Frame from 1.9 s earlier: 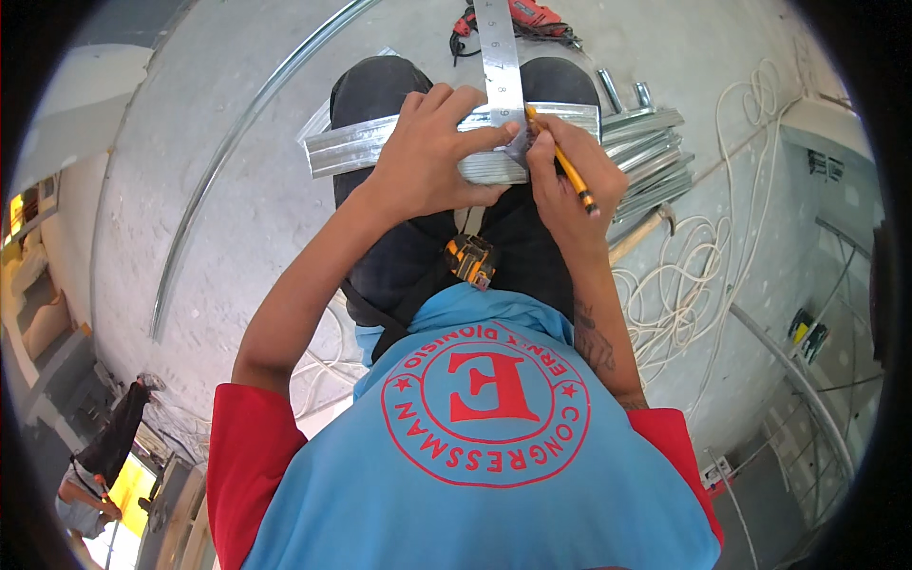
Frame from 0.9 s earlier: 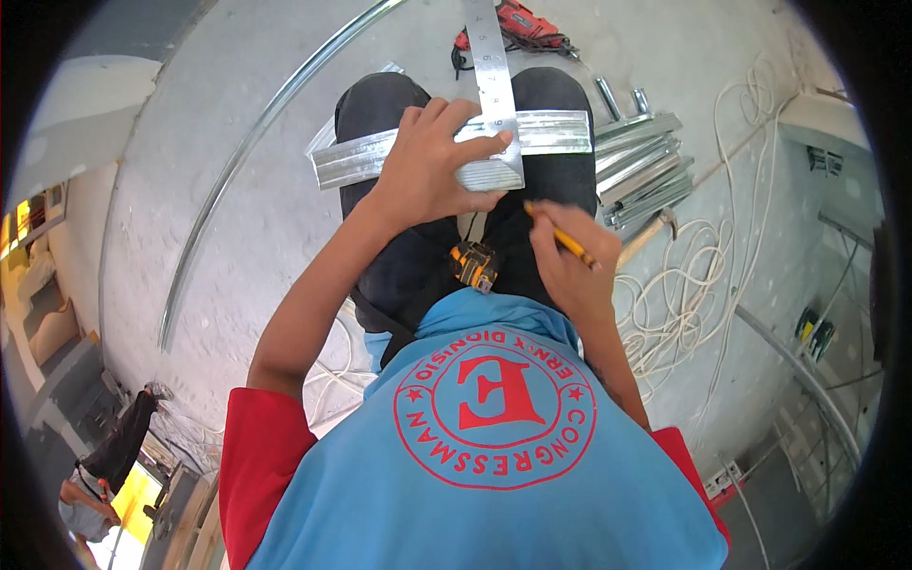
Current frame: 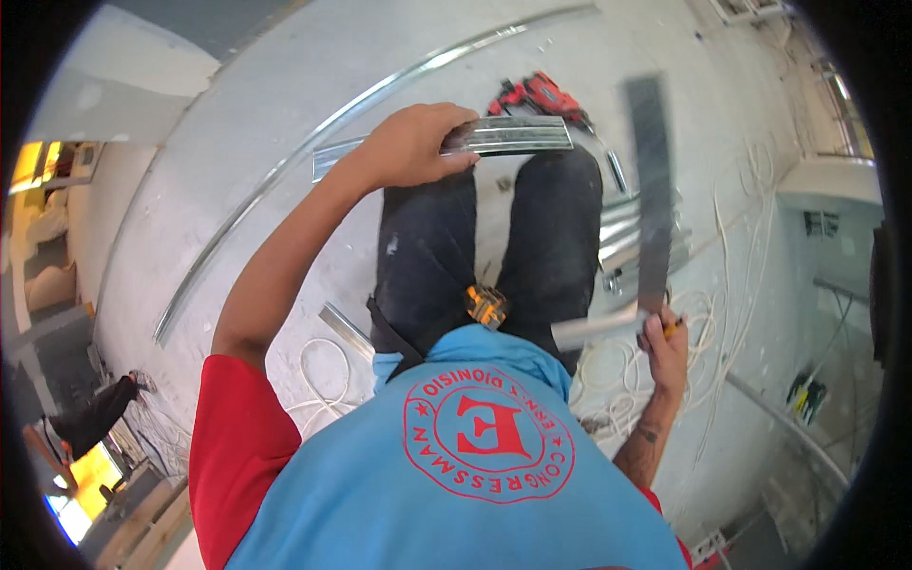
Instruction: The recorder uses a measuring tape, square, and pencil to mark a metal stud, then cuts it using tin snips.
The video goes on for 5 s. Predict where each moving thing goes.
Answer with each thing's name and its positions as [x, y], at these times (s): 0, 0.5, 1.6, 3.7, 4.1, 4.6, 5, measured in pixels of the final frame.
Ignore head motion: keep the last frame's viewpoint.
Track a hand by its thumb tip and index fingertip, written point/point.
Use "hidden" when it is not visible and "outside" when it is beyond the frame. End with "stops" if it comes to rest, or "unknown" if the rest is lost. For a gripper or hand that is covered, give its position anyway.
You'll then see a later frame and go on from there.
short metal stud: [445, 141] [241, 1] [376, 139] [385, 134] stops
short metal stud: hidden hidden hidden [644, 270] [703, 247] [494, 186] [492, 206]
steel try square: [653, 228] [515, 277] [534, 312] [530, 275] [527, 283] stops
yellow pencil: [670, 329] [596, 263] [680, 327] [636, 277] [681, 291] [625, 313] [467, 330]
left hand: [470, 162]/[475, 122] [302, 47]/[251, 44] [395, 139]/[386, 123] [480, 295]/[489, 250] [610, 231]/[611, 157] [504, 213]/[527, 155] [494, 236]/[514, 175]
right hand: [647, 307]/[644, 318] [576, 267]/[600, 277] [655, 312]/[652, 316] [632, 272]/[631, 283] [665, 276]/[661, 272] [592, 289]/[596, 287] [472, 332]/[490, 303]

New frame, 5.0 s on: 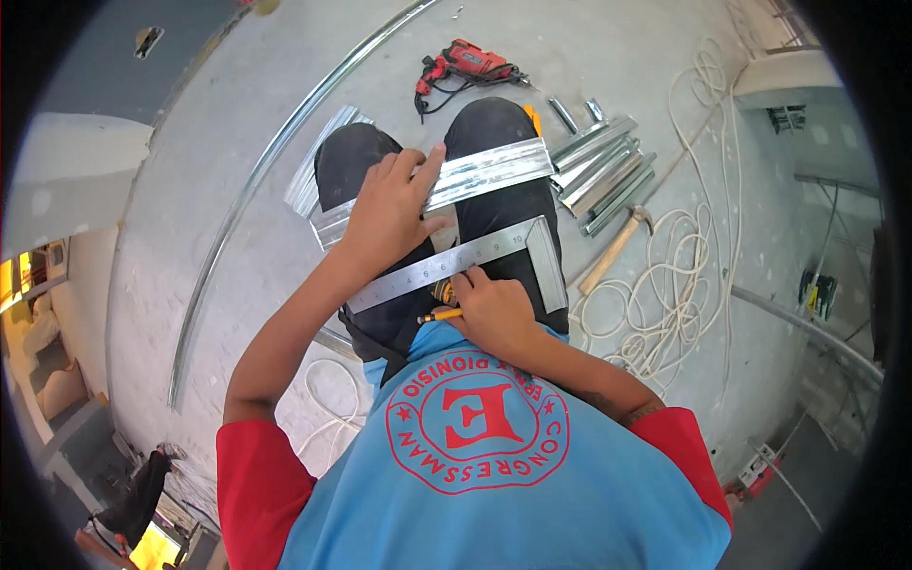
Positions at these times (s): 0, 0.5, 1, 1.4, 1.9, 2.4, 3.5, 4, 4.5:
yellow pencil: [445, 315] [520, 346] [522, 285] [535, 259] [626, 148] [574, 156] [571, 157] [594, 156] [595, 158]
yellow and black tape measure: [446, 291] [467, 325] [450, 294] [456, 277] [309, 240] [342, 249] [388, 208] [394, 207] [407, 207]
left hand: [442, 215]/[444, 148] [452, 288]/[459, 238] [480, 335]/[475, 257] [464, 301]/[469, 241] [314, 254]/[347, 203] [351, 249]/[380, 206] [417, 220]/[434, 186] [420, 222]/[431, 188] [446, 216]/[437, 184]
right hand: [450, 316]/[461, 282] [488, 339]/[489, 296] [473, 302]/[471, 261] [486, 271]/[491, 252] [583, 135]/[586, 141] [542, 145]/[555, 161] [542, 147]/[554, 156] [566, 139]/[557, 152] [566, 146]/[555, 159]

